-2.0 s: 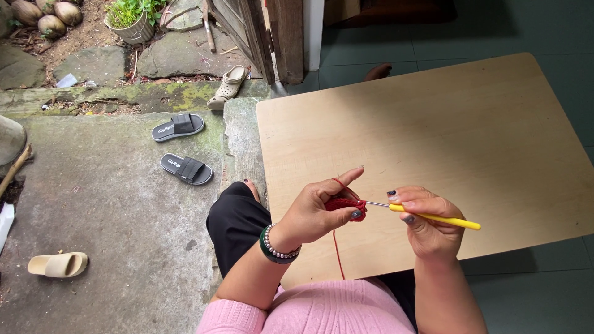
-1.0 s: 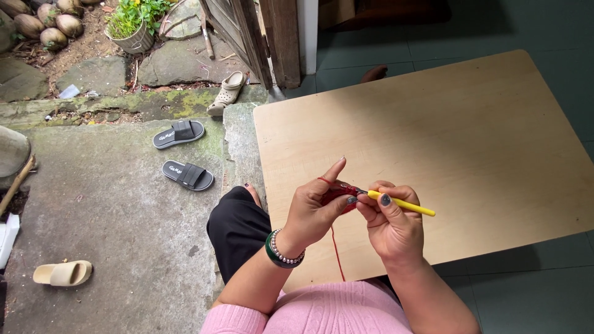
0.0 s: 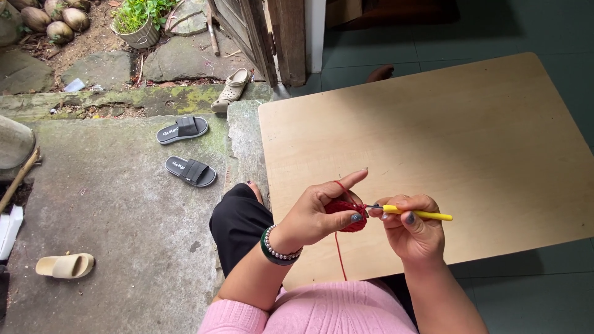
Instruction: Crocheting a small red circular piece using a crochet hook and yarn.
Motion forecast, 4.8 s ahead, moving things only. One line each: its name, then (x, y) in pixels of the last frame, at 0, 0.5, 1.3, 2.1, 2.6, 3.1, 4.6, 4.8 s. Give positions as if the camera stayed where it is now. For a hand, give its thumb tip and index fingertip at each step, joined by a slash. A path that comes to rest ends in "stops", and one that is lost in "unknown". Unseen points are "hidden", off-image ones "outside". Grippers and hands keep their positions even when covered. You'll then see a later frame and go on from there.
yellow crochet hook: (408, 212) (412, 219) (415, 220) (420, 213) (397, 199) (397, 199) (422, 205) (406, 200)
red crochet piece with yarn: (348, 216) (349, 207) (349, 223) (346, 210) (350, 198) (351, 198) (351, 215) (350, 202)
left hand: (359, 216)/(362, 169) (361, 213)/(358, 167) (361, 230)/(364, 176) (358, 217)/(370, 181) (362, 204)/(362, 162) (364, 198)/(360, 167) (366, 215)/(369, 179) (361, 204)/(365, 172)
right hand: (406, 216)/(401, 208) (403, 220)/(402, 211) (411, 229)/(412, 223) (420, 215)/(411, 209) (401, 198)/(391, 192) (399, 196)/(390, 190) (424, 206)/(411, 204) (408, 200)/(396, 196)

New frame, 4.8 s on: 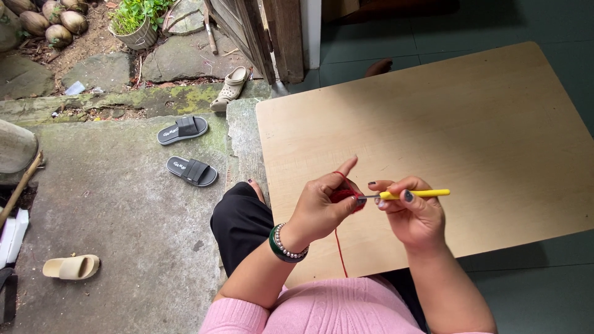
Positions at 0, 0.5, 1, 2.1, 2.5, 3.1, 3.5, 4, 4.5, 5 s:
yellow crochet hook: (404, 195) (391, 196) (390, 197) (405, 206) (406, 203) (404, 196) (403, 197) (393, 194) (401, 196) (410, 199)
red crochet piece with yarn: (347, 199) (353, 200) (353, 198) (356, 207) (359, 212) (358, 214) (359, 210) (355, 211) (352, 218) (351, 217)
left hand: (358, 201)/(362, 168) (367, 201)/(347, 147) (364, 201)/(355, 152) (360, 199)/(354, 159) (356, 200)/(355, 160) (355, 200)/(352, 158) (359, 203)/(352, 157) (358, 205)/(357, 162) (355, 208)/(364, 173) (353, 208)/(366, 176)
right hand: (406, 195)/(394, 192) (392, 191)/(382, 184) (394, 193)/(383, 184) (397, 201)/(388, 190) (400, 199)/(390, 190) (400, 194)/(387, 184) (398, 195)/(388, 183) (398, 194)/(389, 184) (406, 193)/(393, 195) (412, 197)/(397, 197)

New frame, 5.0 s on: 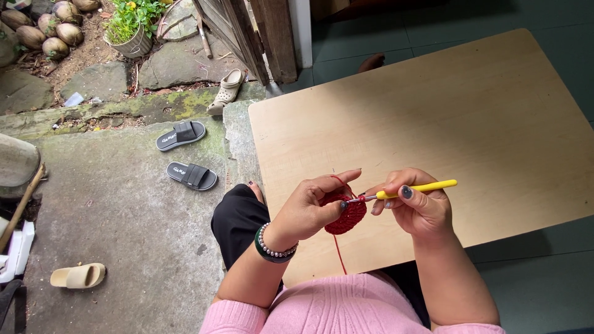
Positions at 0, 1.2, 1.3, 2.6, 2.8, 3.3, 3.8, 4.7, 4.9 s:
yellow crochet hook: (403, 192) (368, 230) (368, 231) (397, 187) (395, 187) (390, 201) (384, 197) (400, 215) (403, 218)
red crochet piece with yarn: (344, 213) (346, 205) (341, 205) (349, 195) (353, 197) (349, 198) (343, 189) (341, 207) (342, 210)
left hand: (346, 204)/(358, 171) (348, 200)/(359, 186) (340, 199)/(356, 167) (365, 203)/(364, 183) (370, 204)/(370, 185) (357, 193)/(357, 166) (354, 187)/(345, 156) (349, 208)/(353, 169) (350, 209)/(353, 171)
right hand: (405, 190)/(390, 191) (360, 222)/(347, 215) (356, 223)/(345, 218) (399, 182)/(385, 177) (398, 183)/(386, 177) (385, 198)/(377, 188) (381, 195)/(377, 186) (385, 217)/(380, 209) (390, 221)/(383, 214)

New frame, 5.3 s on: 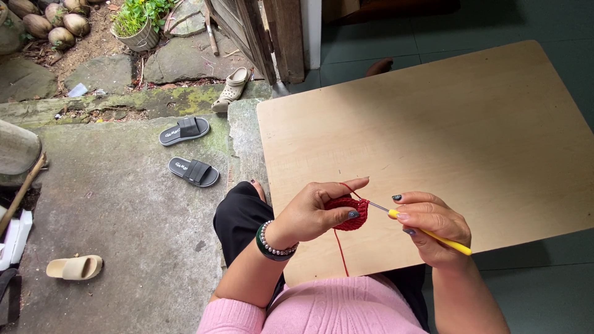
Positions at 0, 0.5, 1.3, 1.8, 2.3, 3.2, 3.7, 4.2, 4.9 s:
yellow crochet hook: (420, 228) (427, 214) (429, 224) (426, 219) (405, 225) (397, 201) (407, 200) (421, 209) (391, 228)
red crochet piece with yarn: (348, 212) (351, 209) (349, 215) (357, 211) (357, 212) (371, 209) (357, 215) (353, 213) (349, 195)
left hand: (357, 210)/(366, 177) (358, 210)/(370, 190) (357, 215)/(372, 187) (365, 209)/(367, 168) (363, 208)/(331, 144) (366, 205)/(339, 152) (363, 206)/(358, 156) (357, 207)/(354, 156) (352, 189)/(342, 150)
right hand: (406, 230)/(399, 224) (418, 217)/(405, 212) (418, 227)/(410, 222) (420, 219)/(411, 211) (403, 226)/(397, 214) (399, 203)/(394, 189) (418, 202)/(405, 198) (422, 212)/(406, 212) (377, 221)/(368, 208)

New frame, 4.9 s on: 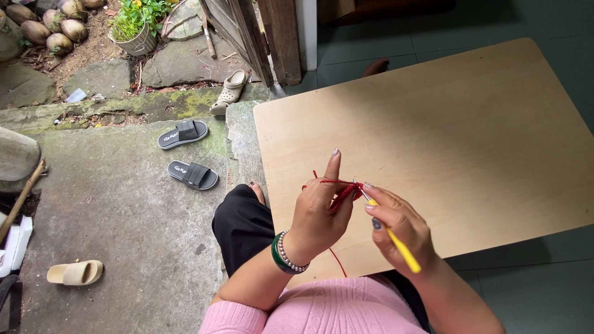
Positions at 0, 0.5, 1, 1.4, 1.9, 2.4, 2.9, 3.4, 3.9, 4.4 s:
yellow crochet hook: (387, 228) (385, 232) (414, 224) (395, 195) (388, 195) (376, 200) (409, 211) (418, 207) (398, 198) (395, 195)
red crochet piece with yarn: (345, 196) (342, 207) (340, 200) (351, 205) (346, 198) (343, 192) (341, 208) (342, 206) (346, 203) (347, 204)
left hand: (349, 190)/(337, 152) (347, 207)/(339, 151) (343, 202)/(345, 153) (360, 201)/(364, 169) (363, 199)/(357, 160) (351, 191)/(340, 154) (355, 207)/(353, 162) (351, 211)/(356, 209) (359, 206)/(362, 174) (361, 200)/(360, 169)
right hand: (373, 222)/(365, 209) (369, 230)/(362, 227) (402, 227)/(389, 218) (401, 190)/(388, 186) (393, 190)/(379, 185) (381, 198)/(372, 189) (399, 218)/(387, 213) (411, 214)/(398, 210) (399, 196)/(385, 193) (399, 191)/(386, 185)

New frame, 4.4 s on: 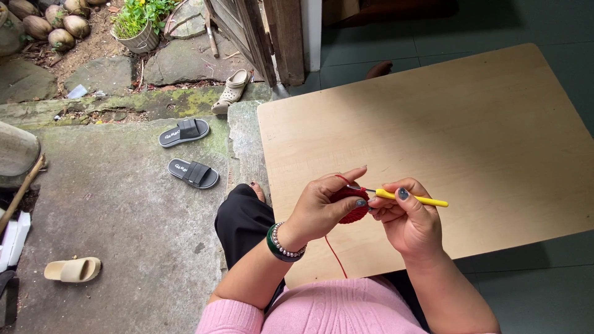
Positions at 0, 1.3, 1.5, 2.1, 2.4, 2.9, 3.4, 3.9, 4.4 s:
yellow crochet hook: (398, 197) (428, 218) (432, 213) (394, 194) (393, 197) (395, 192) (399, 197) (396, 200) (398, 202)
red crochet piece with yarn: (351, 204) (346, 218) (347, 218) (353, 193) (351, 198) (353, 199) (348, 198) (353, 207) (354, 203)
left hand: (365, 201)/(364, 170) (357, 218)/(360, 214) (359, 216)/(369, 204) (371, 198)/(365, 159) (362, 198)/(357, 163) (359, 197)/(359, 164) (353, 198)/(354, 165) (364, 212)/(356, 158) (364, 204)/(361, 162)
right hand: (403, 192)/(390, 186) (419, 225)/(404, 220) (424, 219)/(409, 216) (401, 193)/(390, 186) (398, 193)/(387, 189) (402, 191)/(393, 183) (408, 195)/(396, 187) (401, 200)/(391, 190) (403, 201)/(393, 192)

